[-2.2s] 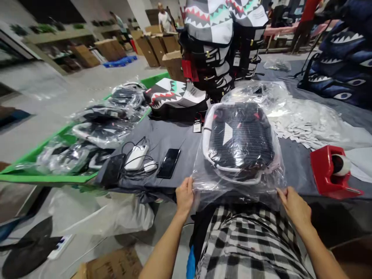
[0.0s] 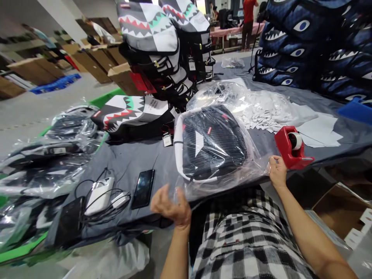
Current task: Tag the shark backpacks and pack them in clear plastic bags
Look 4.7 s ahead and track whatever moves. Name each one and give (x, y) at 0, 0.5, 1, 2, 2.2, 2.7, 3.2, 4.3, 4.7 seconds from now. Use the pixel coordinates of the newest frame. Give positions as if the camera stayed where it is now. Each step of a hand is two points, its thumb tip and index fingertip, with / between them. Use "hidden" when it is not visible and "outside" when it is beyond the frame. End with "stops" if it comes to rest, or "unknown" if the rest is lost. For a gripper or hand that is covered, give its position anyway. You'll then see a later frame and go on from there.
left hand: (183, 188)/(175, 184) (217, 181)/(216, 183) (214, 168)/(212, 175) (212, 172)/(209, 172) (214, 171)/(211, 174) (214, 167)/(213, 174) (214, 167)/(212, 175) (192, 171)/(192, 177) (193, 174)/(190, 178)
right hand: (270, 157)/(270, 160) (272, 157)/(271, 160) (264, 156)/(265, 161) (312, 163)/(312, 171) (302, 161)/(301, 174) (234, 172)/(238, 174) (235, 156)/(234, 152) (312, 151)/(317, 156) (307, 154)/(306, 157)

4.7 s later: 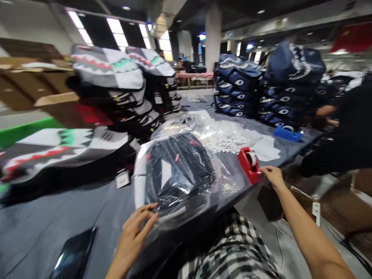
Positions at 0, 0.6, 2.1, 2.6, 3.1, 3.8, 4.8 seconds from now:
shark backpack in clear plastic bag: (176, 174) (177, 171) (175, 171) (180, 169) outside hidden hidden
black and white shark backpack: (64, 159) (64, 159) (64, 159) (64, 159) (64, 159) (87, 151) (171, 191)
left hand: (158, 214)/(154, 222) (159, 215)/(154, 222) (138, 198)/(133, 193) (164, 205)/(157, 185) unknown
right hand: (261, 167)/(261, 170) (257, 179)/(262, 187) (187, 202)/(185, 196) unknown

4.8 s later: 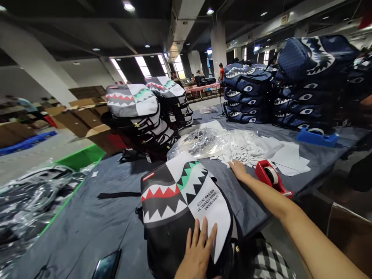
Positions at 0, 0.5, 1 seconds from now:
black and white shark backpack: (186, 213) (185, 222) (182, 242)
right hand: (233, 168)/(229, 165) (234, 159)/(229, 158) outside

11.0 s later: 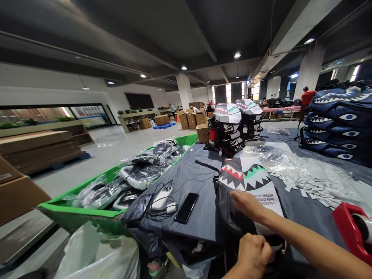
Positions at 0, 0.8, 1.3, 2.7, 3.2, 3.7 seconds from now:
black and white shark backpack: (249, 198) (255, 202) (247, 210) (248, 204) (247, 204) (239, 199)
left hand: (266, 246)/(269, 256) (268, 261)/(257, 252) (253, 268)/(245, 268) (229, 220)/(226, 219) (223, 229)/(223, 231) outside
right hand: (236, 201)/(231, 202) (301, 242)/(301, 246) (286, 212)/(286, 214) (256, 263)/(250, 258) (249, 253)/(250, 250) (282, 262)/(280, 246)

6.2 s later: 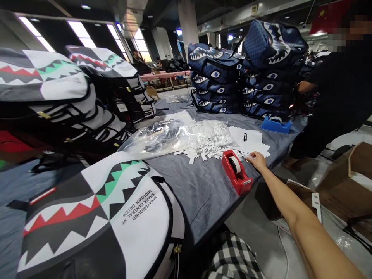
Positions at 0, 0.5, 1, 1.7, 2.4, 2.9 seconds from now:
thin translucent white paper sheet: (251, 155) (253, 154) (239, 172) outside outside outside
right hand: (246, 158)/(249, 156) (249, 154)/(252, 157) (245, 181)/(244, 180) outside outside outside

